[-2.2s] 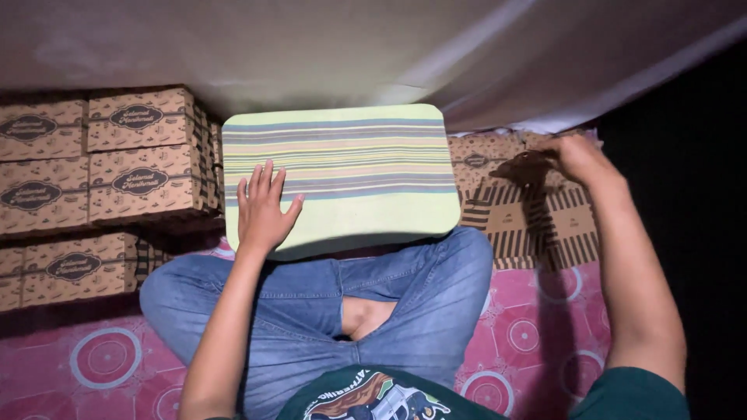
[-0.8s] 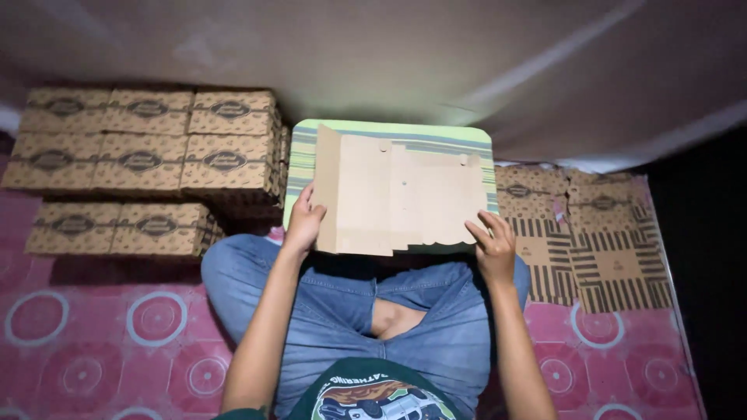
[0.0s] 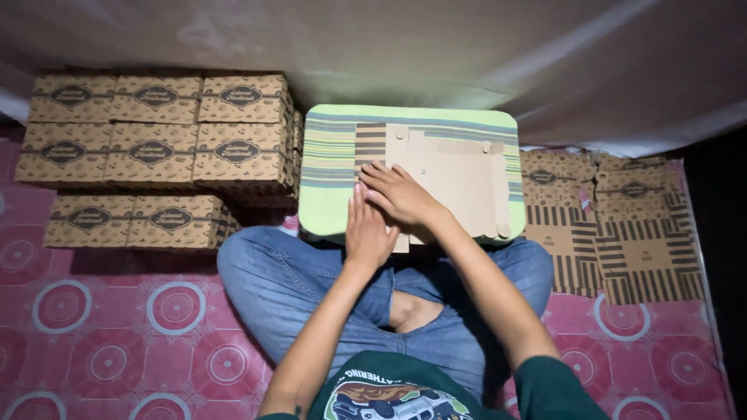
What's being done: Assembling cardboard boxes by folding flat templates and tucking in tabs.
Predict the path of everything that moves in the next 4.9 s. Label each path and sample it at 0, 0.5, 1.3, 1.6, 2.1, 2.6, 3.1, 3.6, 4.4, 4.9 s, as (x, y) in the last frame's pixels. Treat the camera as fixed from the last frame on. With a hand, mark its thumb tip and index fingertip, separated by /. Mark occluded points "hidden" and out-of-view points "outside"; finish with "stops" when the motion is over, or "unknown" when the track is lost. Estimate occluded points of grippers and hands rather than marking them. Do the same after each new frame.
flat brown cardboard box template: (430, 187) (436, 187) (424, 185) (418, 184) (419, 184) (411, 185) (414, 181) (414, 179) (421, 181) (391, 183)
left hand: (400, 224)/(372, 192) (398, 216)/(368, 191) (365, 212)/(354, 179) (332, 210)/(331, 173) (473, 199)/(477, 170) (487, 175)/(506, 149) (487, 175)/(489, 152) (467, 159)/(480, 140) (440, 192)/(430, 165) (413, 195)/(412, 171)
right hand: (368, 193)/(361, 175) (354, 154)/(360, 127) (475, 203)/(479, 192) (498, 200)/(509, 185) (501, 193)/(511, 185) (488, 214)/(497, 195) (474, 235)/(487, 215) (471, 180)/(486, 161) (516, 160)/(514, 143) (414, 182)/(424, 160)

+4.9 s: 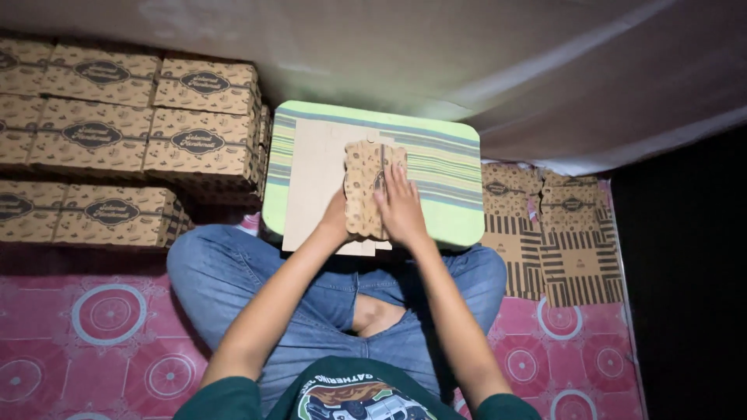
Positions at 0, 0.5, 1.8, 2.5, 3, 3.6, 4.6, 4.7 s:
flat brown cardboard box template: (353, 189) (350, 191) (344, 185) (392, 195) (413, 186) (409, 194) (404, 184) (405, 184)
left hand: (375, 202)/(375, 177) (366, 203)/(368, 179) (350, 200)/(351, 183) (364, 216)/(364, 186) (327, 240)/(335, 224) (335, 226)/(337, 223) (334, 247)/(346, 224) (335, 247)/(346, 224)
right hand: (376, 190)/(387, 168) (374, 243)/(393, 213) (389, 242)/(380, 196) (426, 224)/(420, 236) (447, 232)/(483, 236) (369, 272)/(367, 264) (381, 240)/(382, 222) (388, 240)/(389, 222)

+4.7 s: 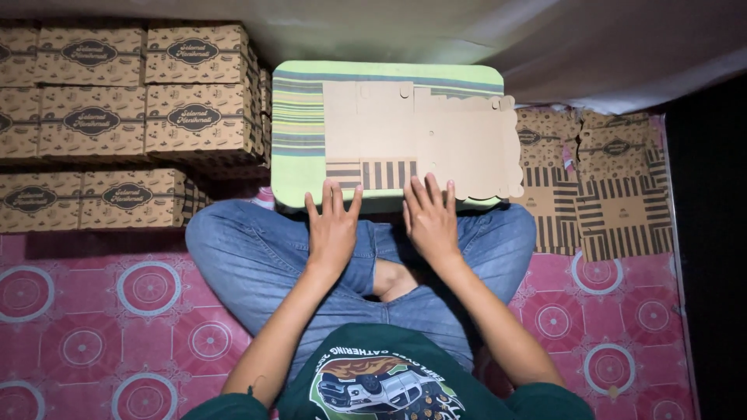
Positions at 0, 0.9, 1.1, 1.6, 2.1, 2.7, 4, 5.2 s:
flat brown cardboard box template: (420, 140) (423, 138) (423, 137) (422, 139) (419, 137) (420, 138) (489, 101) (391, 156)
left hand: (349, 213)/(358, 188) (353, 219)/(359, 189) (352, 217)/(358, 188) (353, 218)/(358, 189) (352, 219)/(357, 188) (351, 220)/(358, 188) (371, 157)/(312, 75) (362, 223)/(349, 202)
right hand: (405, 203)/(405, 183) (426, 187)/(438, 155) (440, 186)/(453, 154) (459, 208)/(470, 173) (453, 184)/(477, 150) (492, 181)/(529, 149) (601, 53)/(618, 48) (376, 213)/(376, 191)

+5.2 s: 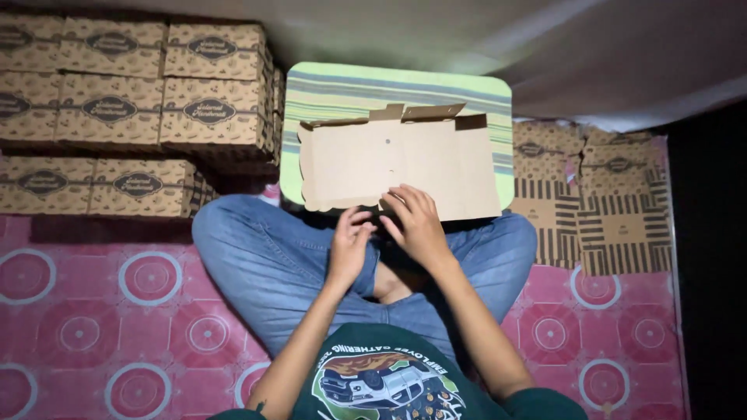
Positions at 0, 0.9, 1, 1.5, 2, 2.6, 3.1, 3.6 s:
left hand: (368, 228)/(356, 206) (313, 198)/(309, 189) (308, 199)/(306, 191) (322, 203)/(316, 206) (323, 199)/(314, 205) (358, 208)/(328, 192) (377, 194)/(329, 188) (376, 197)/(332, 186)
right hand: (382, 217)/(383, 196) (370, 198)/(375, 195) (371, 198)/(378, 197) (353, 198)/(360, 197) (343, 200)/(358, 198) (389, 228)/(390, 195) (385, 196)/(395, 161) (422, 218)/(430, 181)

